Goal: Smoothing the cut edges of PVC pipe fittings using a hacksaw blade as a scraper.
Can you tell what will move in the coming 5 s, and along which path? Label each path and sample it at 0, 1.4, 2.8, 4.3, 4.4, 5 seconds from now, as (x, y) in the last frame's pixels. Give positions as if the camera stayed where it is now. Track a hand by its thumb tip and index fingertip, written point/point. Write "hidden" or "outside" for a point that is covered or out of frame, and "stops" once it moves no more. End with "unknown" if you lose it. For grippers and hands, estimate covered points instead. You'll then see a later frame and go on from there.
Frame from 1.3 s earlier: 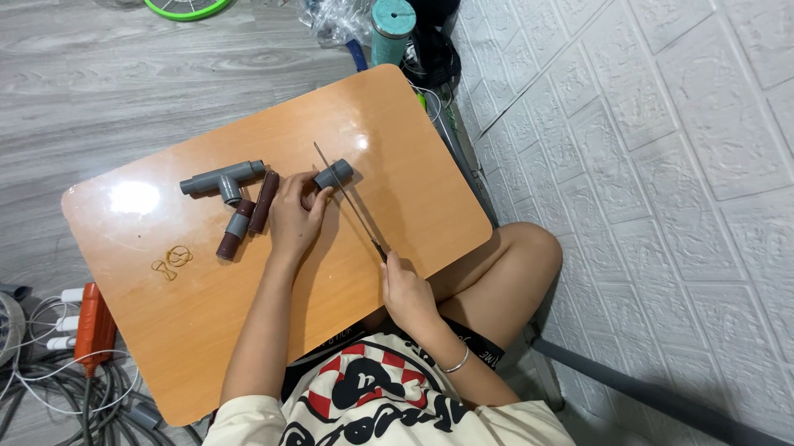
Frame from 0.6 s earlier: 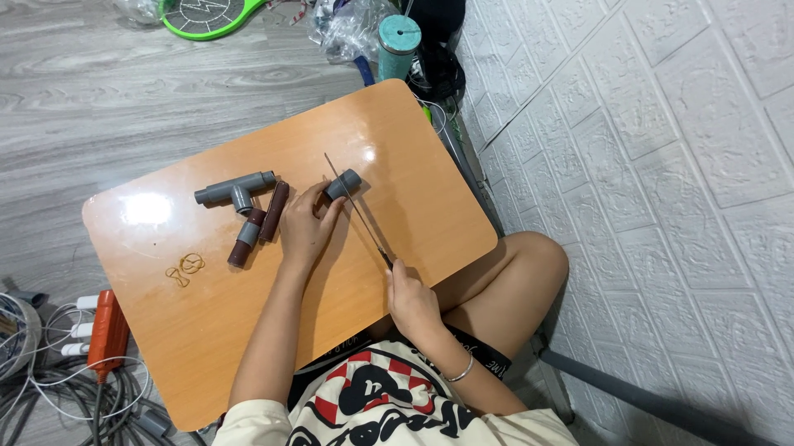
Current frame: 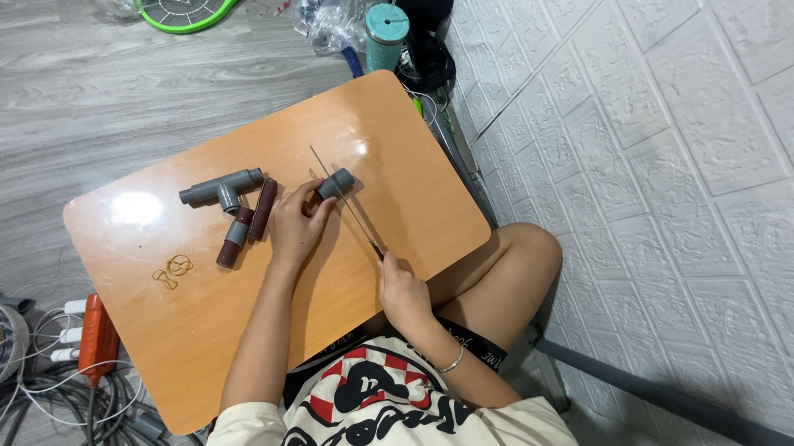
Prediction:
hacksaw blade with black handle: (347, 204) (314, 157) (317, 162) (347, 200) (336, 186) (348, 203)
right hand: (381, 263)/(389, 258) (353, 210)/(360, 214) (354, 225)/(362, 220) (383, 253)/(390, 249) (373, 244)/(382, 242) (384, 258)/(391, 254)

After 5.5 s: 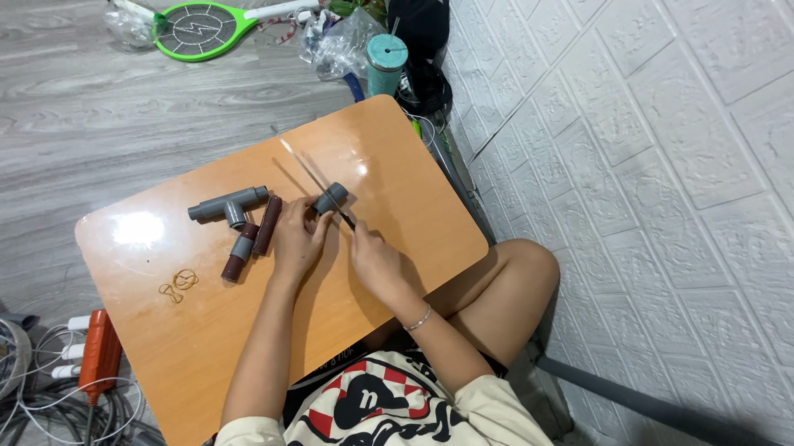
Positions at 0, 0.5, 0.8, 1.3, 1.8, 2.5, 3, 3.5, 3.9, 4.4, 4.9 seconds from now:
hacksaw blade with black handle: (319, 185) (351, 221) (329, 190) (343, 213) (329, 193) (355, 200) (345, 195) (324, 208) (322, 214) (320, 215) (334, 205)
short gray PVC pipe with maroon end: (328, 199) (330, 199) (334, 200) (333, 201) (333, 204) (322, 198) (302, 188) (299, 187) (300, 188) (299, 188) (331, 201)
left hand: (331, 213)/(317, 201) (332, 215)/(317, 202) (336, 216)/(322, 202) (334, 215)/(320, 204) (334, 217)/(321, 206) (324, 213)/(310, 200) (306, 203)/(290, 186) (300, 203)/(282, 185) (300, 203)/(282, 184) (299, 203)/(281, 185) (329, 214)/(319, 196)
right hand: (353, 235)/(361, 229) (387, 275)/(394, 268) (366, 245)/(374, 241) (378, 267)/(386, 258) (365, 249)/(373, 244) (390, 265)/(380, 251) (380, 259)/(375, 232) (370, 265)/(361, 242) (368, 266)/(357, 244) (367, 267)/(356, 245) (371, 261)/(366, 240)

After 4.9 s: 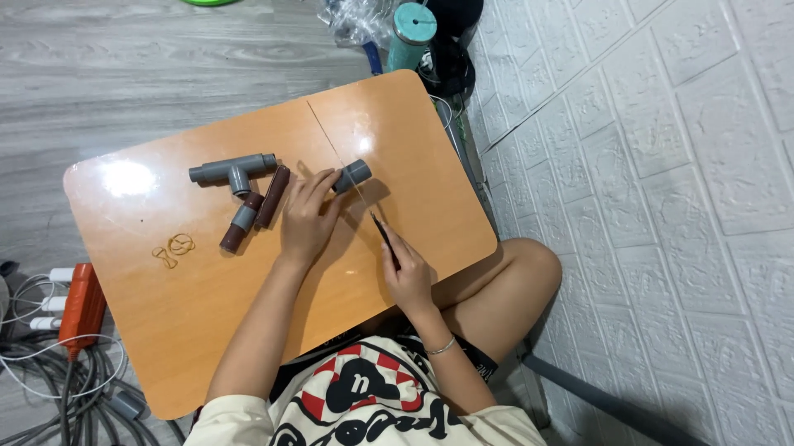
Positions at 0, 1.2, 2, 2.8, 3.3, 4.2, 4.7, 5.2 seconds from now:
hacksaw blade with black handle: (352, 181) (354, 179) (352, 182) (351, 187) (360, 189) (348, 197) (336, 178) (343, 183)
short gray PVC pipe with maroon end: (350, 176) (350, 180) (341, 179) (329, 186) stops
left hand: (346, 190)/(338, 170) (349, 195)/(341, 177) (337, 195)/(330, 177) (325, 202)/(320, 184) (329, 202)/(324, 191) (325, 204)/(320, 185) (323, 202)/(312, 187) (325, 206)/(315, 190)
right hand: (385, 243)/(381, 221) (380, 247)/(392, 245) (376, 241)/(381, 241) (375, 242)/(370, 251) (386, 245)/(386, 251) (372, 254)/(375, 258) (362, 238)/(363, 243) (368, 241)/(372, 246)

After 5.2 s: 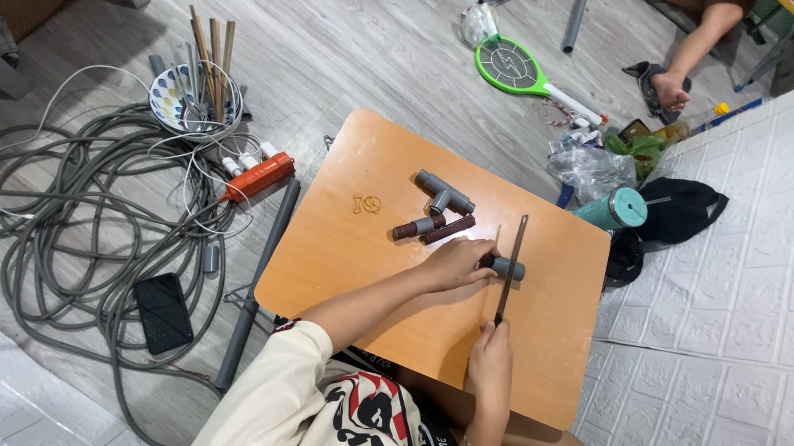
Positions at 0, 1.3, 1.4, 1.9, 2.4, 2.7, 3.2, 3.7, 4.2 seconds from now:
hacksaw blade with black handle: (511, 270) (504, 284) (501, 293) (512, 262) (506, 293) (509, 284) (521, 256) (518, 259) (504, 292)
right hand: (490, 326)/(485, 331) (482, 338)/(478, 344) (478, 349)/(474, 353) (489, 316)/(482, 319) (487, 350)/(478, 352) (492, 341)/(484, 345) (509, 313)/(499, 308) (504, 314)/(490, 315) (488, 349)/(480, 350)

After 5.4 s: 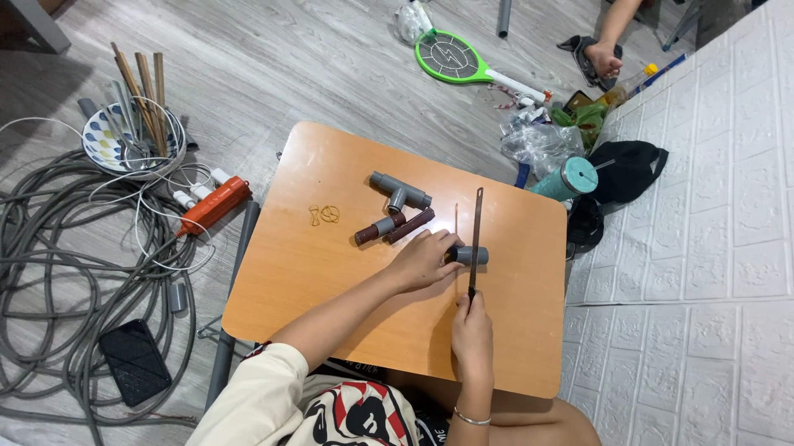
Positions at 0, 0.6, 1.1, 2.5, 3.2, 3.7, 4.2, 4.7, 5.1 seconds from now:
hacksaw blade with black handle: (475, 244) (476, 248) (472, 278) (477, 262) (475, 270) (534, 316) (538, 321) stops
short gray PVC pipe with maroon end: (469, 255) (468, 256) (469, 253) (473, 256) (474, 252) (472, 249) (462, 218) stops
left hand: (457, 266)/(458, 248) (459, 266)/(459, 248) (457, 264)/(457, 246) (463, 264)/(465, 246) (464, 267)/(464, 246) (465, 261)/(463, 240) (455, 225)/(455, 224) stops
right hand: (466, 300)/(459, 303) (463, 305)/(459, 308) (468, 337)/(460, 339) (473, 323)/(475, 322) (471, 327)/(470, 331) (501, 345)/(492, 340) (511, 346)/(508, 337) (503, 343)/(503, 332) (504, 344)/(503, 333)

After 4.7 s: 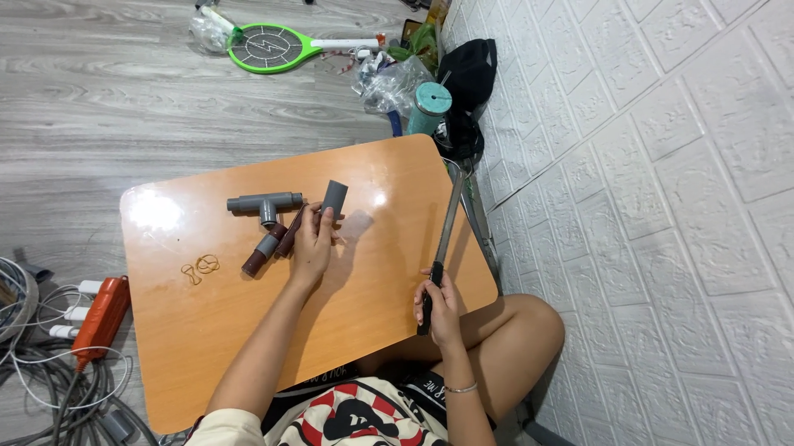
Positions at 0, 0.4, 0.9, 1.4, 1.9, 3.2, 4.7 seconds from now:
hacksaw blade with black handle: (442, 248) (443, 250) (439, 251) (437, 248) (435, 251) (416, 235) (385, 244)
short gray PVC pipe with maroon end: (333, 201) (331, 201) (331, 201) (331, 202) (331, 202) (322, 205) (330, 220)
left hand: (327, 210)/(330, 207) (325, 209)/(330, 206) (324, 209)/(330, 207) (325, 209)/(330, 207) (325, 210)/(330, 208) (319, 218)/(315, 206) (320, 225)/(316, 211)
right hand: (428, 281)/(424, 272) (430, 281)/(424, 272) (429, 282)/(424, 273) (428, 284)/(423, 275) (428, 283)/(422, 274) (402, 290)/(404, 278) (377, 243)/(374, 240)

